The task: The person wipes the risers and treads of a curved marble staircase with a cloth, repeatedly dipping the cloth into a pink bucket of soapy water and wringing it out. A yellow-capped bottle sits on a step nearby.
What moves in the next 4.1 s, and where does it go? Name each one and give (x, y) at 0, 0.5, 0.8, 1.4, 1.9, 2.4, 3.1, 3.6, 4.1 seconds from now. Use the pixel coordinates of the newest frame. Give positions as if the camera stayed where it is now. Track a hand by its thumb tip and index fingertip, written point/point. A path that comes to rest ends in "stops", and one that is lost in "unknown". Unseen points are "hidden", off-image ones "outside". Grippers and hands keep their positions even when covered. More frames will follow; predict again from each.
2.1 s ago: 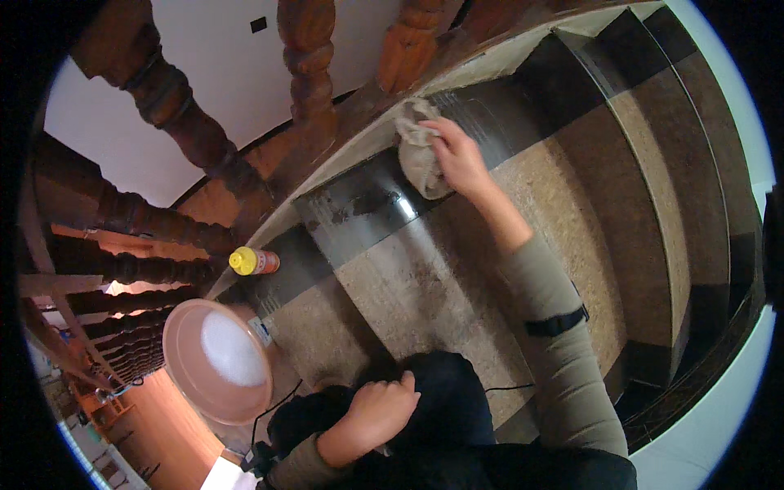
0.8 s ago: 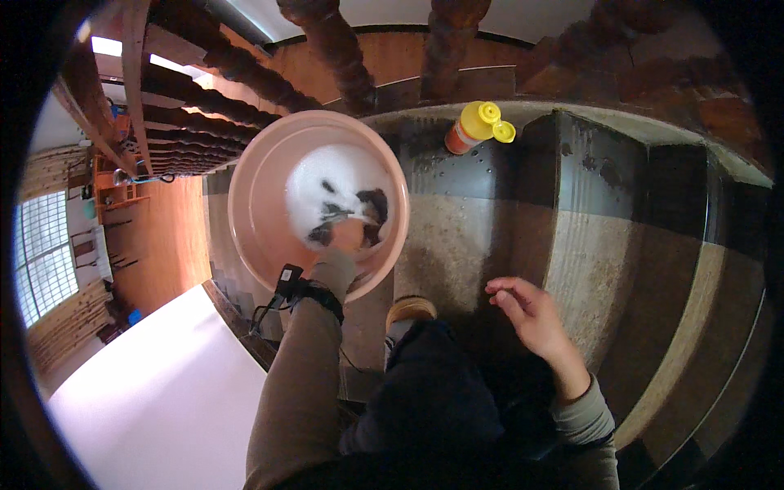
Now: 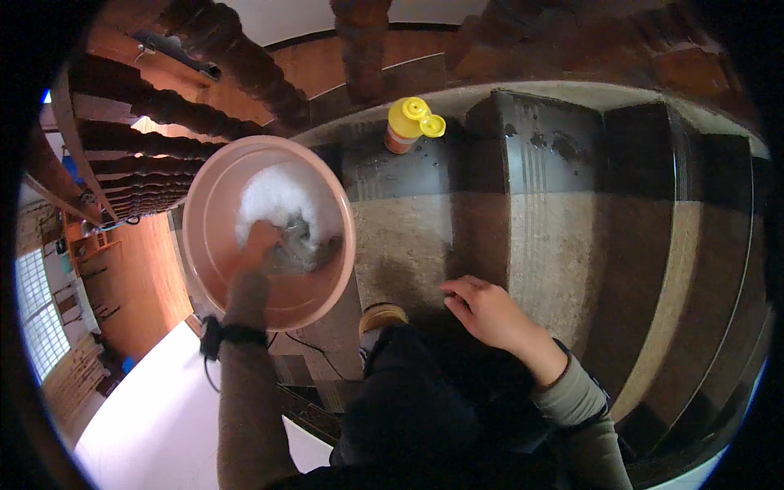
gray cleaning cloth: (292, 245) (280, 239) (294, 244) (303, 242) (297, 245) (252, 270) (242, 267) (210, 289) (265, 261)
left hand: (284, 235)/(279, 238) (300, 240)/(296, 242) (291, 249)/(289, 246) (291, 252)/(295, 251) (279, 245)/(281, 245) (220, 295)/(224, 278) (246, 299)/(267, 277) (230, 286)/(231, 266) (287, 287)/(279, 271)
right hand: (450, 301)/(445, 288) (443, 306)/(439, 290) (438, 311)/(437, 292) (433, 316)/(433, 297) (403, 322)/(397, 297) (246, 237)/(237, 233) (227, 279)/(240, 245) (216, 297)/(204, 283) (262, 266)/(272, 266)

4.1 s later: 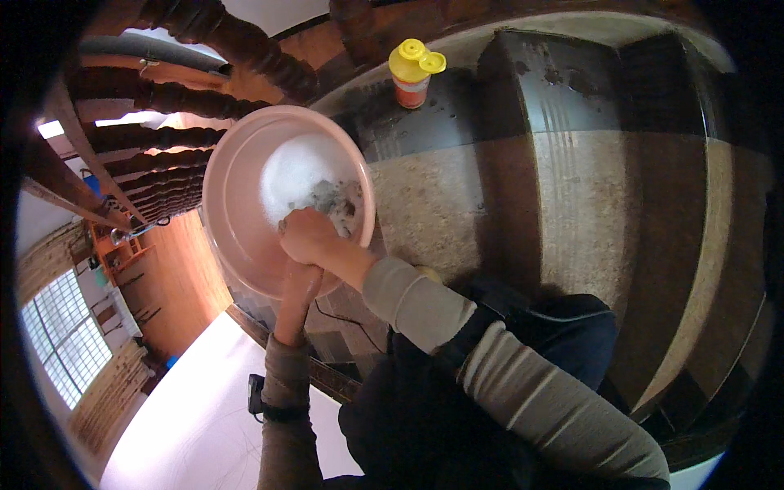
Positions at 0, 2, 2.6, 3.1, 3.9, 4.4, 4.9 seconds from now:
gray cleaning cloth: (289, 233) (271, 282) (684, 324) (729, 325) (697, 145) (675, 65) (658, 45)
left hand: (315, 258)/(306, 243) (271, 271)/(262, 231) (701, 333)/(693, 268) (730, 341)/(738, 273) (589, 355)/(579, 299) (426, 359)/(401, 318) (552, 386)/(538, 347)
right hand: (283, 236)/(295, 236) (211, 215)/(210, 225) (683, 327)/(685, 313) (735, 322)/(728, 321) (693, 137)/(714, 138) (684, 50)/(701, 58) (643, 37)/(671, 32)

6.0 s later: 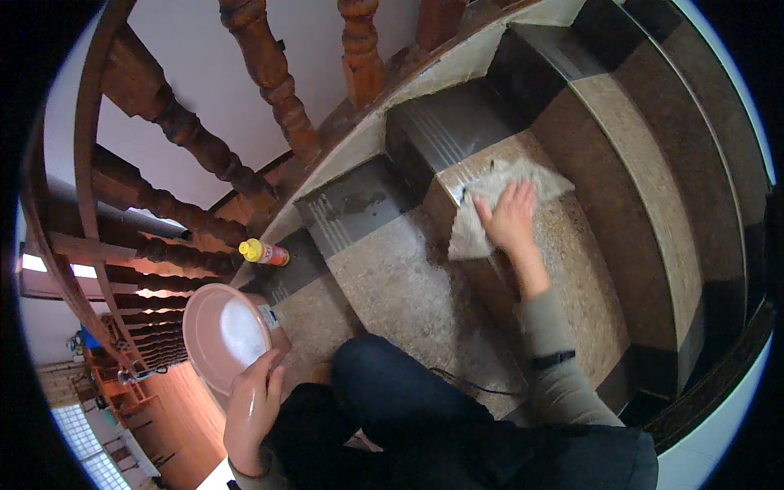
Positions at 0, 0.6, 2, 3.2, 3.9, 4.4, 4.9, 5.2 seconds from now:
gray cleaning cloth: (500, 202) (428, 120) (469, 184) (566, 254) (464, 169) (518, 253) (589, 415) (562, 312)
left hand: (280, 371)/(277, 356) (276, 377)/(272, 361) (283, 367)/(284, 351) (298, 348)/(301, 334) (313, 357)/(315, 339) (368, 314)/(375, 304) (396, 311)/(402, 305) (409, 320)/(414, 312)
right hand: (478, 200)/(516, 180) (393, 122)/(433, 99) (438, 192)/(473, 163) (564, 252)/(590, 244) (431, 169)/(471, 147) (510, 288)/(520, 264) (573, 416)/(594, 416) (534, 325)/(555, 310)

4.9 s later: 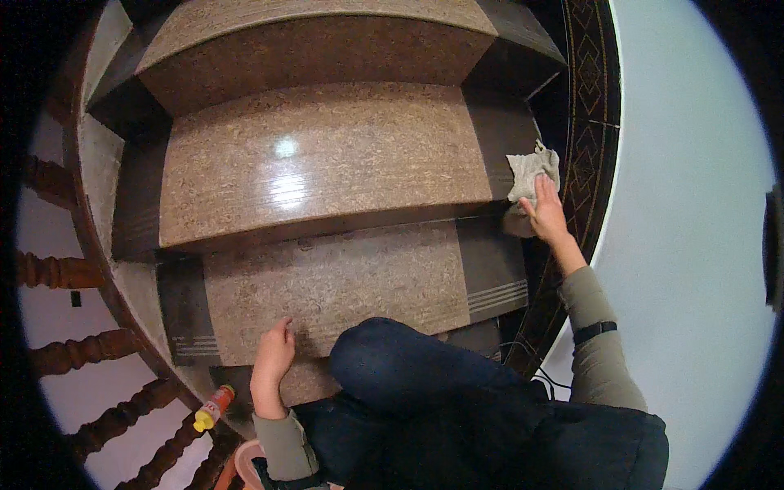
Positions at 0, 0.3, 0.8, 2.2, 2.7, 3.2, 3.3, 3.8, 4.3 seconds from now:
gray cleaning cloth: (532, 180) (371, 166) (445, 124) (486, 166) (479, 150) (476, 146) (485, 169) (484, 167) (478, 152)
left hand: (288, 334)/(289, 323) (301, 328)/(300, 316) (304, 335)/(303, 323) (304, 320)/(304, 310) (303, 318)/(303, 311) (304, 321)/(303, 313) (305, 324)/(304, 318) (309, 326)/(309, 320) (301, 327)/(302, 322)
right hand: (520, 198)/(537, 175) (367, 205)/(365, 172) (440, 111)/(450, 102) (485, 130)/(488, 122) (476, 117)/(474, 111) (476, 117)/(474, 110) (482, 135)/(480, 127) (484, 135)/(478, 127) (472, 132)/(472, 117)

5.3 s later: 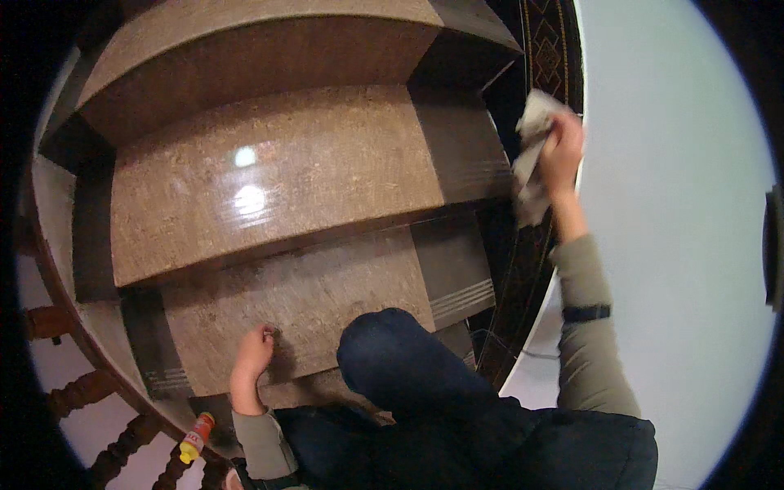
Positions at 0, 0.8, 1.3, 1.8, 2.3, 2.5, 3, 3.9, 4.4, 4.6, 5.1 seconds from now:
gray cleaning cloth: (535, 153) (529, 223) (497, 193) (413, 200) (505, 169) (496, 159) (349, 206) (486, 159) (336, 183) (460, 160) (496, 160)
left hand: (267, 336)/(270, 331) (258, 347)/(259, 342) (256, 345)/(258, 340) (262, 338)/(264, 334) (258, 342)/(261, 336) (259, 342)/(262, 335) (259, 339)/(264, 334) (247, 367)/(249, 361) (256, 351)/(259, 343) (248, 357)/(251, 346) (247, 363)/(250, 351)
right hand: (554, 129)/(551, 115) (522, 235)/(523, 222) (510, 178)/(510, 161) (415, 196)/(416, 177) (515, 146)/(515, 127) (489, 164)/(495, 146) (359, 216)/(347, 199) (477, 170)/(487, 163) (358, 200)/(353, 189) (465, 172)/(465, 165) (501, 170)/(506, 164)

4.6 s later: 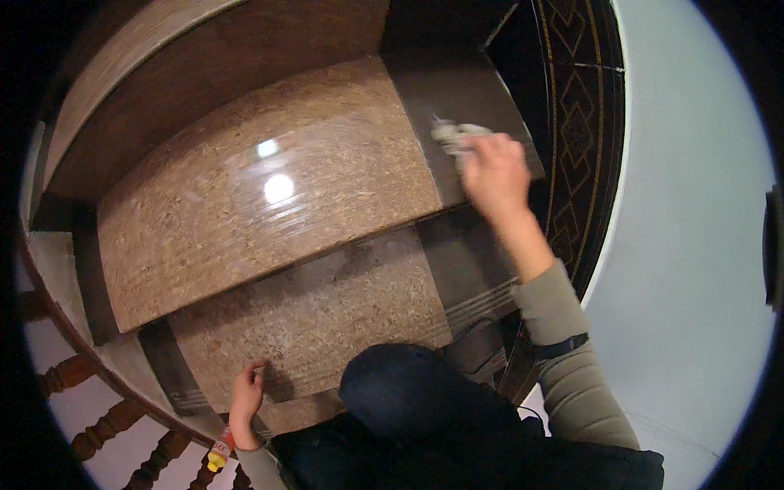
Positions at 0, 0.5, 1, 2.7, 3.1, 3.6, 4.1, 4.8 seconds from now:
gray cleaning cloth: (463, 141) (513, 134) (528, 156) (472, 210) (482, 214) (481, 213) (479, 215) (515, 197)
left hand: (259, 376)/(261, 364) (257, 384)/(260, 371) (258, 390)/(259, 377) (264, 363)/(266, 348) (263, 362)/(267, 347) (262, 366)/(264, 351) stops
right hand: (472, 157)/(472, 146) (521, 147)/(527, 138) (530, 170)/(540, 169) (493, 190)/(490, 197) (485, 195)/(493, 195) (485, 193)/(493, 195) (486, 194)/(491, 192) (525, 185)/(531, 181)

